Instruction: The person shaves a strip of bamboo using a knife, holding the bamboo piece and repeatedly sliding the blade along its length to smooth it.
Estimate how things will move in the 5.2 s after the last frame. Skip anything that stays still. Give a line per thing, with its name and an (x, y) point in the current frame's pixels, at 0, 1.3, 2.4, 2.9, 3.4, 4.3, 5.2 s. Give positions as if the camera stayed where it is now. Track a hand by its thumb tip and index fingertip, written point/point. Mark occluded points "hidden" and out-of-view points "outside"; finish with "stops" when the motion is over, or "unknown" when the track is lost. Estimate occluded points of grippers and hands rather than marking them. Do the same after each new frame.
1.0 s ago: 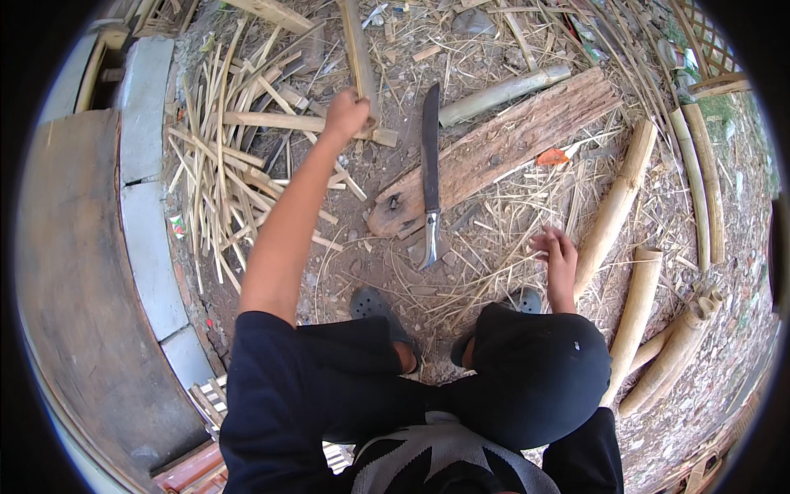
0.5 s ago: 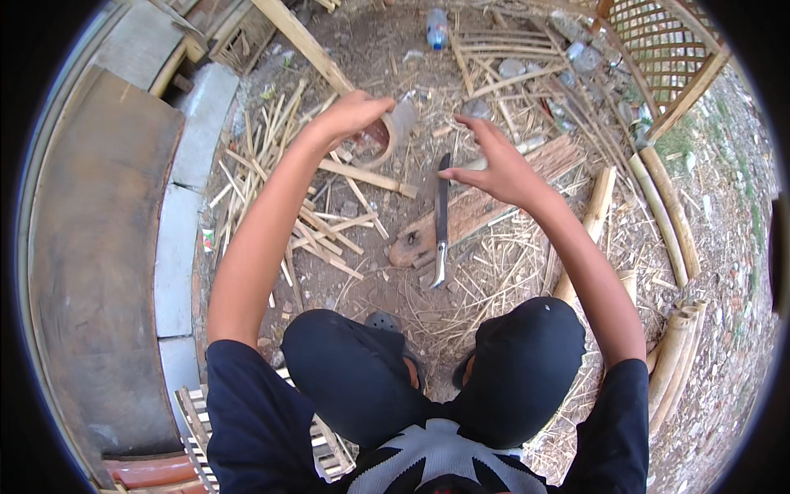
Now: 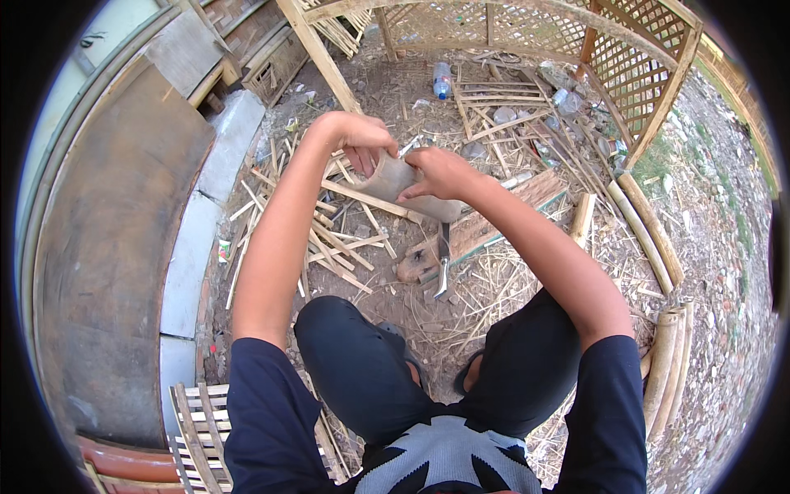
split half section of bamboo: (405, 189) (385, 175) (378, 200) (385, 198) (388, 201) stops
machete with dark blade and shiny handle: (443, 247) (443, 247) (448, 243) (458, 223) (461, 114) (400, 134) (404, 130)
left hand: (398, 153)/(386, 155) (374, 158)/(364, 137) (360, 161)/(346, 130) (376, 152)/(359, 125) (388, 149)/(362, 132) (394, 154)/(364, 136) (390, 158)/(367, 133)
right hand: (403, 201)/(412, 169) (367, 193)/(380, 188) (441, 269)/(447, 275) (458, 231)/(459, 239) (459, 167)/(467, 175) (400, 184)/(417, 190) (401, 181)/(419, 185)

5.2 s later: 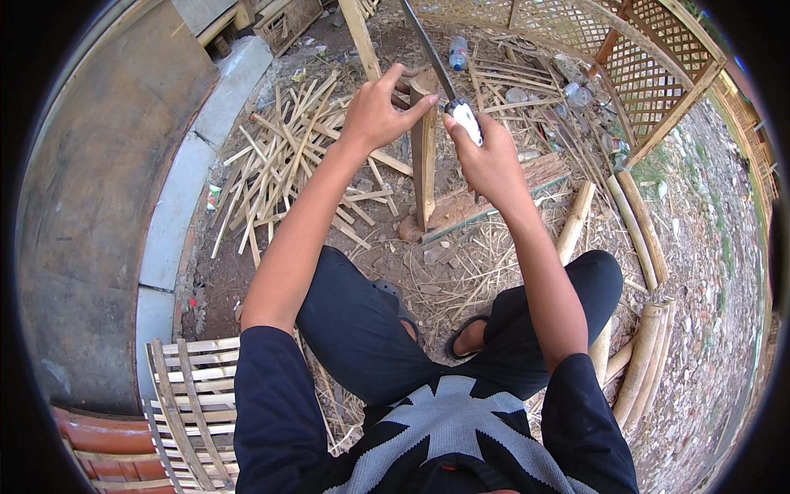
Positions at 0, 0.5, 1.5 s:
machete with dark blade and shiny handle: (444, 83) (460, 59) (450, 86)
right hand: (450, 124)/(460, 133) (459, 97)/(466, 106) (449, 121)/(453, 142)

